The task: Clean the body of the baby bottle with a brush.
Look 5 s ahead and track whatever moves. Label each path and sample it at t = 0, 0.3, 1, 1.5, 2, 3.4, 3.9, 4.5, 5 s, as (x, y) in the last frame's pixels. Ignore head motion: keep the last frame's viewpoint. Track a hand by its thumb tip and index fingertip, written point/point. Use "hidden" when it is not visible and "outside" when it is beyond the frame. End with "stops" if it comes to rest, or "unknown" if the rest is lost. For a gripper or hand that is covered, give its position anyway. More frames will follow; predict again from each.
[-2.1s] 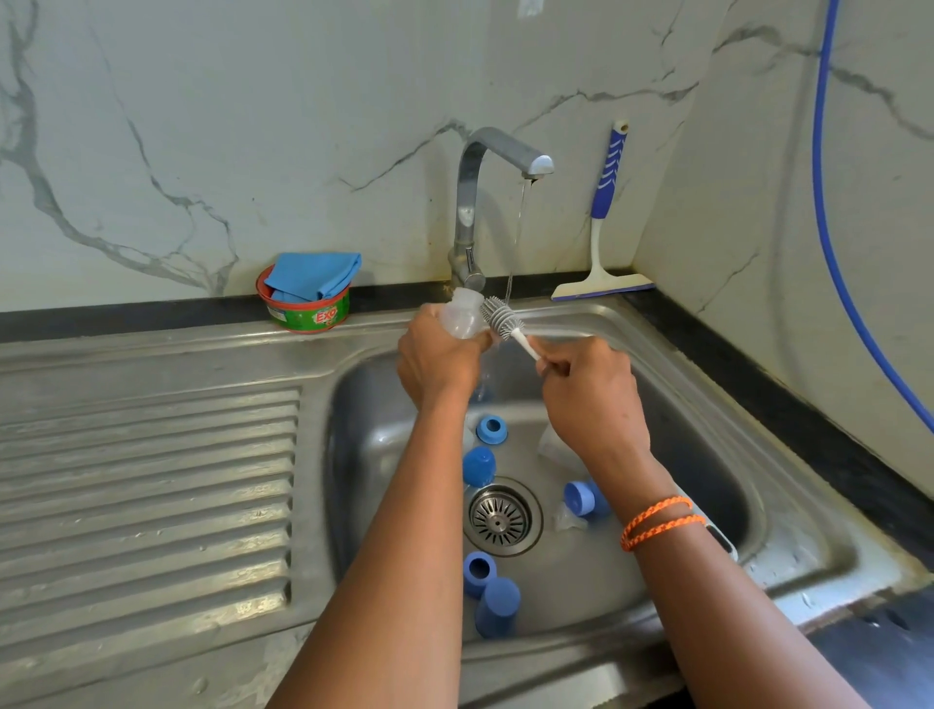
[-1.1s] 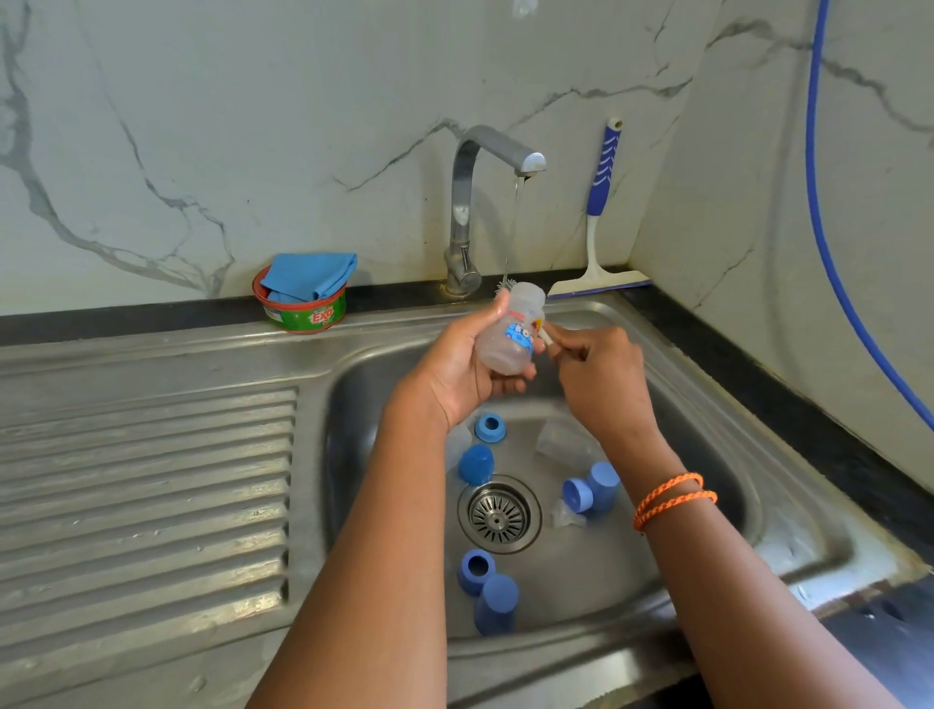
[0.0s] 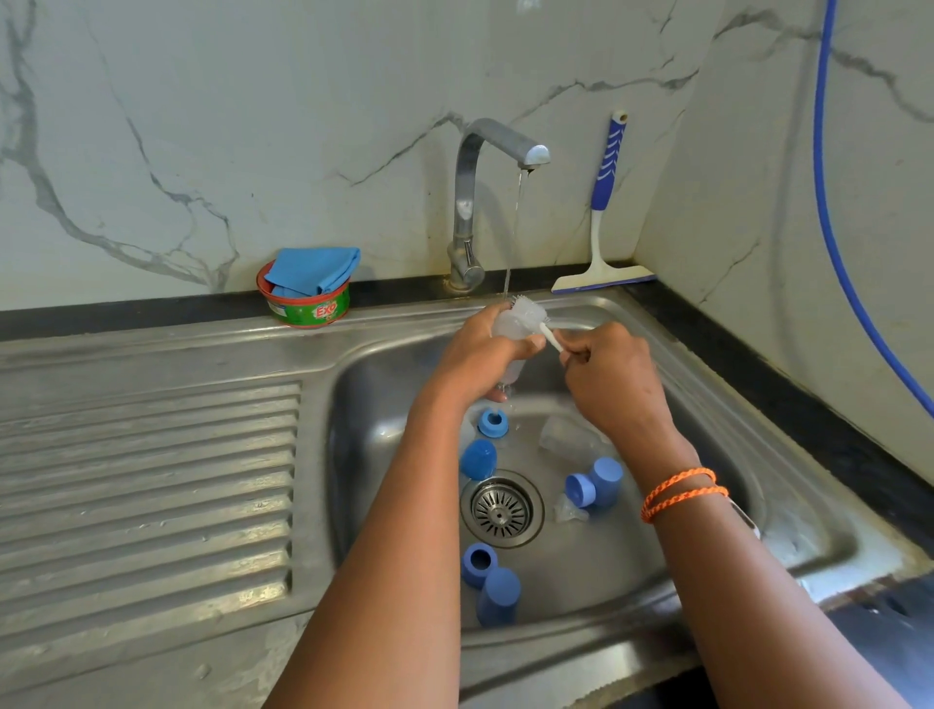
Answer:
clear baby bottle with blue printed label: (515, 332) (495, 315) (496, 324) (486, 312) (451, 312) (467, 322) (465, 316) (473, 311) (469, 300)
grey and white bottle brush: (555, 342) (551, 344) (556, 334) (563, 318) (546, 339) (572, 340) (540, 352) (526, 341) (521, 343)
left hand: (539, 336)/(518, 303) (514, 324)/(495, 295) (528, 337)/(490, 312) (492, 295)/(477, 299) (432, 286)/(440, 305) (468, 295)/(471, 315) (472, 294)/(467, 309) (480, 291)/(473, 306) (472, 286)/(473, 300)
right hand: (575, 354)/(566, 367) (570, 351)/(559, 355) (575, 341)/(560, 338) (589, 332)/(572, 342) (571, 347)/(544, 337) (578, 349)/(581, 351) (557, 356)/(544, 371) (533, 345)/(540, 357) (528, 350)/(512, 365)

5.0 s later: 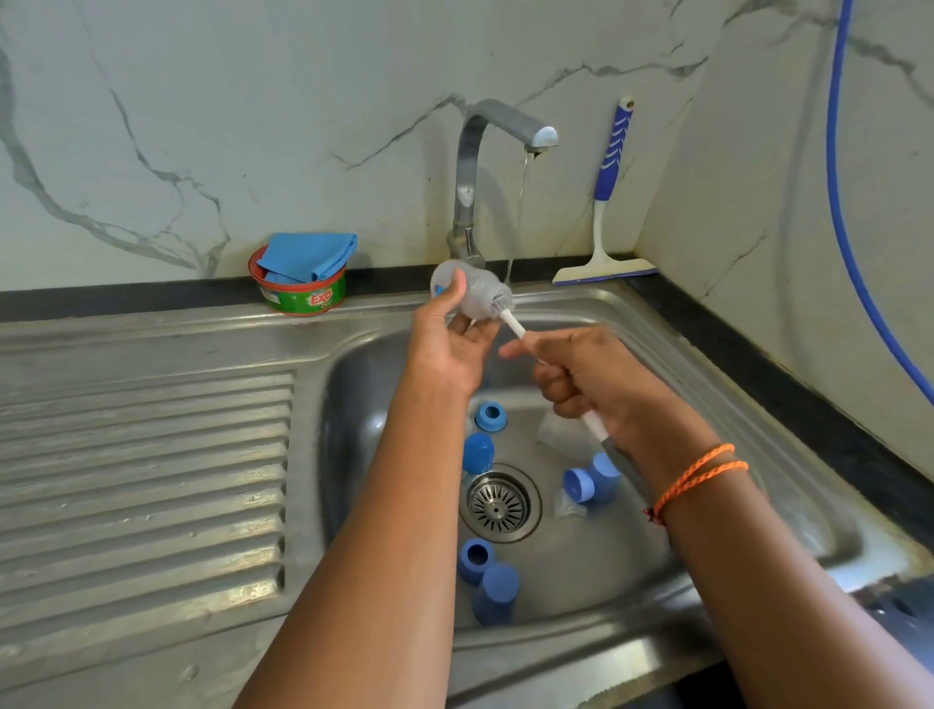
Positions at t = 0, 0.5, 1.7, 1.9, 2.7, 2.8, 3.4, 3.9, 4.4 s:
clear baby bottle with blue printed label: (470, 289) (452, 305) (488, 304) (503, 302) (468, 318) (472, 320) (484, 321) (477, 313) (470, 314)
grey and white bottle brush: (524, 335) (515, 346) (533, 340) (531, 333) (531, 335) (537, 338) (578, 320) (568, 335) (552, 342)
left hand: (473, 275)/(474, 290) (462, 272)/(439, 292) (500, 277)/(479, 294) (514, 282)/(500, 290) (469, 281)/(462, 315) (473, 285)/(469, 319) (485, 296)/(488, 313) (482, 293)/(476, 306) (479, 287)/(468, 305)
right hand: (531, 342)/(514, 357) (521, 346)/(518, 359) (540, 345)/(543, 364) (539, 348)/(525, 367) (564, 337)/(558, 338) (564, 334)/(557, 335) (607, 317)/(601, 323) (613, 337)/(598, 348) (567, 338)/(569, 342)

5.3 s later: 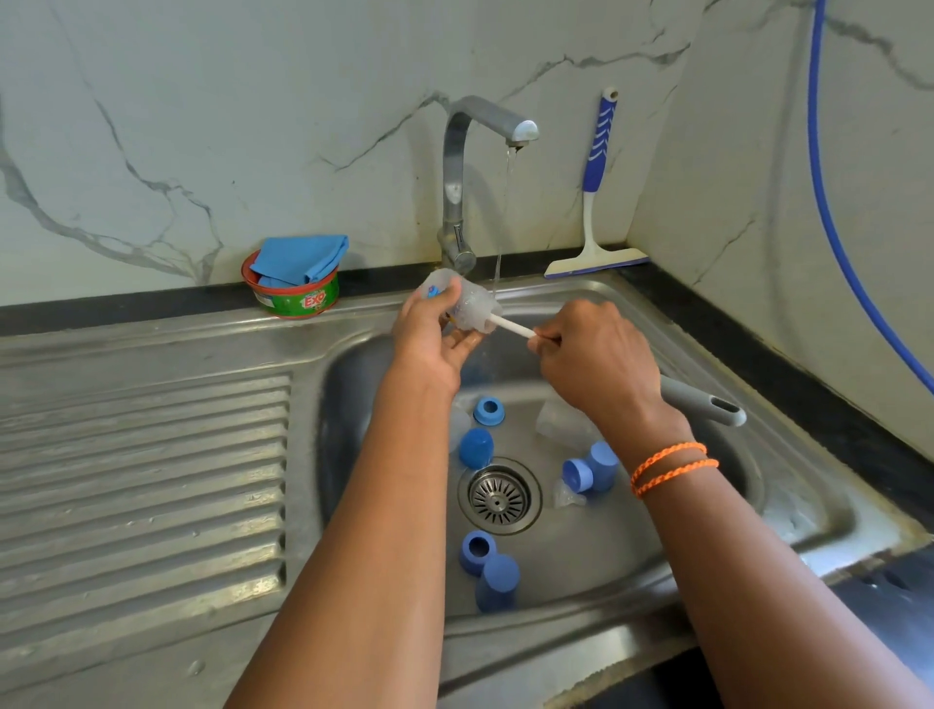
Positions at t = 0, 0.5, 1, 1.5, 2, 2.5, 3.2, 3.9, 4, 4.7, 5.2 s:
clear baby bottle with blue printed label: (460, 300) (463, 299) (443, 321) (458, 315) (454, 303) (434, 317) (445, 318) (459, 300) (465, 302) (442, 315) (471, 326)
grey and white bottle brush: (527, 333) (519, 327) (501, 358) (522, 349) (520, 331) (495, 353) (496, 359) (500, 336) (504, 335) (490, 354) (517, 357)
left hand: (466, 286)/(448, 286) (465, 277)/(447, 284) (436, 271)/(441, 295) (445, 292)/(438, 301) (442, 272)/(441, 294) (426, 265)/(436, 290) (426, 267)/(442, 292) (446, 272)/(445, 289) (456, 279)/(451, 286) (434, 275)/(425, 297) (472, 285)/(451, 294)
right hand: (538, 328)/(545, 334) (531, 326)/(538, 344) (510, 363)/(512, 379) (530, 346)/(543, 357) (526, 335)/(528, 351) (500, 354)/(502, 372) (497, 365)/(503, 383) (513, 340)/(520, 357) (520, 344)/(525, 353) (499, 359)/(517, 393) (523, 359)/(533, 376)

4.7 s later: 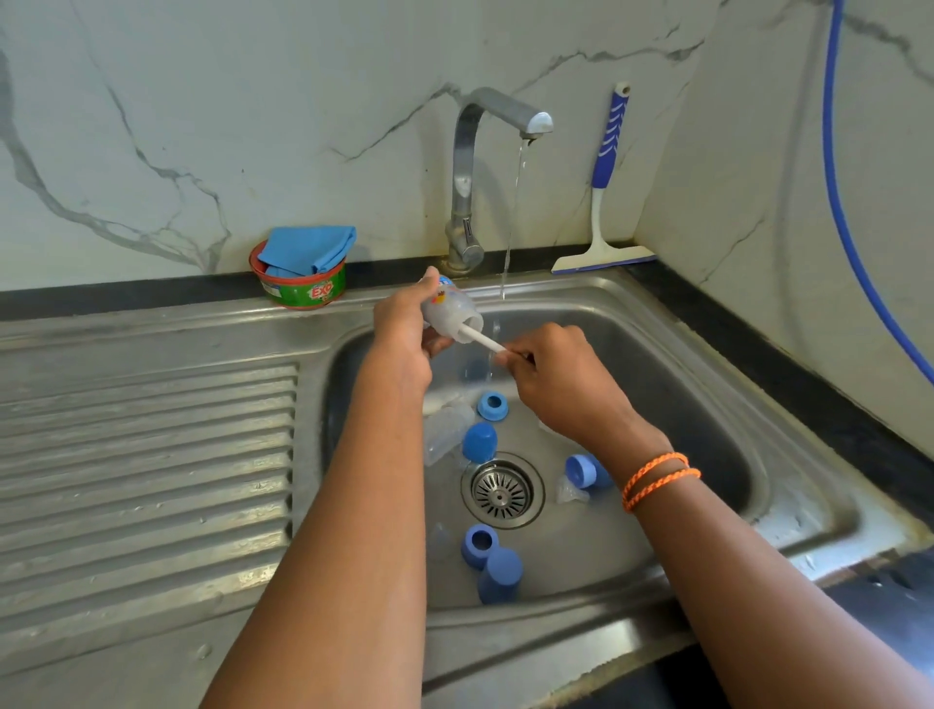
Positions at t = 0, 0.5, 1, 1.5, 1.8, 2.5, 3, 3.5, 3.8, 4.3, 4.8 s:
clear baby bottle with blue printed label: (450, 308) (478, 320) (478, 314) (468, 323) (467, 324) (480, 318) (467, 318) (471, 281) (462, 288) (431, 290) (480, 290)
grey and white bottle brush: (498, 348) (524, 352) (561, 329) (551, 311) (552, 320) (545, 326) (541, 327) (559, 319) (567, 320) (573, 314) (599, 300)
left hand: (442, 268)/(432, 290) (480, 279)/(459, 287) (469, 284)/(459, 310) (458, 297)/(457, 317) (456, 299)/(445, 321) (474, 291)/(450, 312) (455, 293)/(437, 312) (472, 255)/(448, 237) (449, 267)/(437, 254) (428, 268)/(407, 248) (489, 275)/(475, 303)
right hand: (506, 353)/(523, 387) (530, 354)/(540, 370) (577, 323)/(575, 338) (578, 299)/(581, 326) (578, 305)/(575, 328) (573, 316)/(560, 325) (564, 313)/(549, 326) (586, 311)/(572, 317) (591, 314)/(575, 326) (611, 309)/(596, 327) (625, 298)/(618, 313)

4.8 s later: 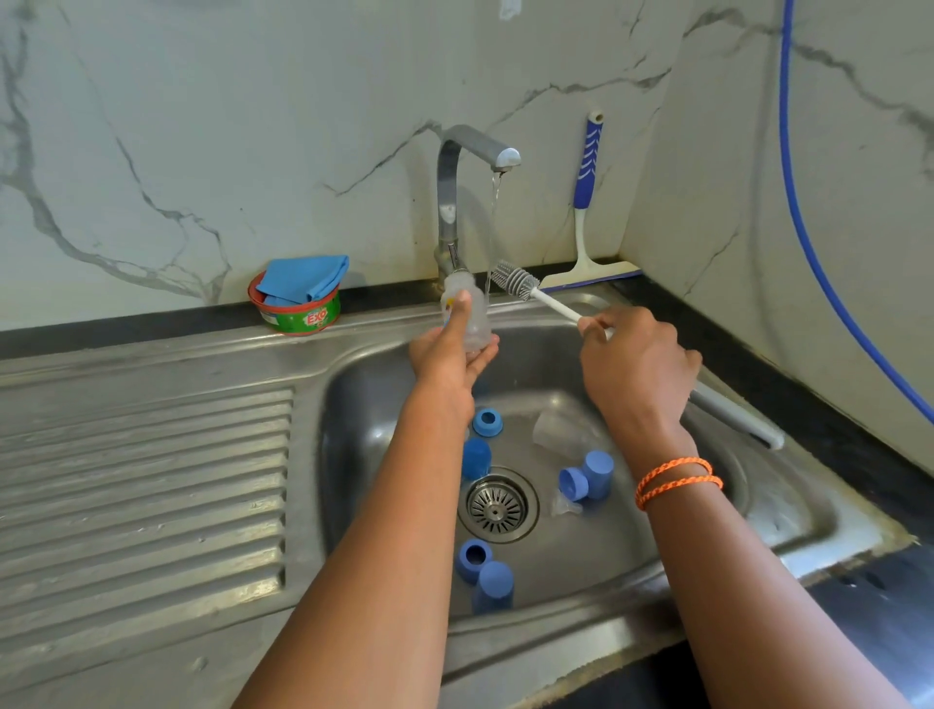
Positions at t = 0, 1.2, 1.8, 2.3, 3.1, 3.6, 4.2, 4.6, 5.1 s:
clear baby bottle with blue printed label: (466, 311) (476, 313) (439, 294) (253, 318) outside outside outside outside hidden
grey and white bottle brush: (576, 317) (576, 327) (536, 325) (337, 344) (97, 409) (87, 414) (198, 356) (436, 351) (509, 366)
left hand: (472, 297)/(462, 323) (501, 319)/(467, 303) (465, 302)/(415, 272) (266, 322)/(224, 298) outside outside (51, 337)/(39, 305) (381, 351)/(395, 339) (451, 461)/(441, 416)
right hand: (600, 314)/(596, 328) (594, 324)/(590, 339) (551, 327)/(552, 348) (339, 348)/(353, 360) (98, 411)/(127, 415) (88, 415)/(114, 418) (204, 355)/(222, 385) (441, 352)/(456, 370) (521, 364)/(534, 383)

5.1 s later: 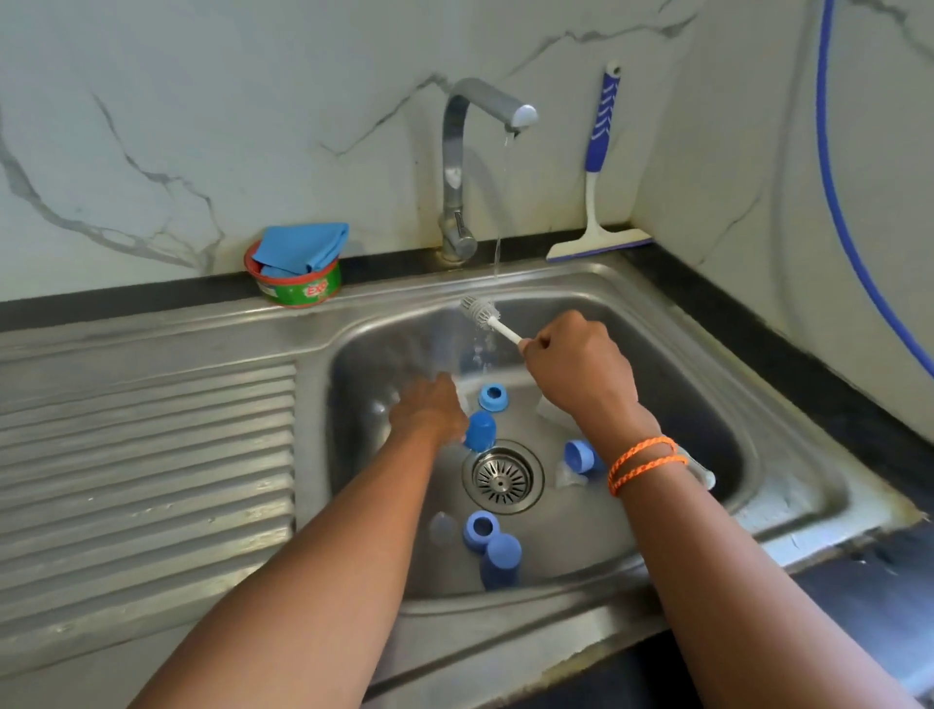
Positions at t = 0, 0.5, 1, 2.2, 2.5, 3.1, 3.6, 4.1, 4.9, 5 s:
grey and white bottle brush: (518, 341) (523, 345) (539, 332) (552, 297) (569, 302) (561, 297) (564, 305) (579, 305) (545, 297) (541, 298)
plain frosted baby bottle: (455, 405) (450, 403) (468, 337) (494, 297) (487, 296) (495, 293) (487, 293) (493, 290) (508, 307) (499, 301)
left hand: (457, 435)/(446, 389) (439, 429)/(437, 391) (468, 316)/(459, 301) (475, 289)/(489, 301) (471, 285)/(483, 301) (474, 281)/(490, 295) (468, 279)/(483, 294) (476, 273)/(483, 290) (499, 292)/(503, 286) (487, 285)/(496, 282)
right hand: (531, 338)/(544, 357) (533, 340)/(549, 352) (553, 327)/(567, 348) (569, 305)/(548, 275) (585, 304)/(565, 280) (572, 298)/(553, 269) (579, 307)/(557, 278) (594, 305)/(570, 277) (564, 300)/(539, 286) (558, 301)/(535, 282)

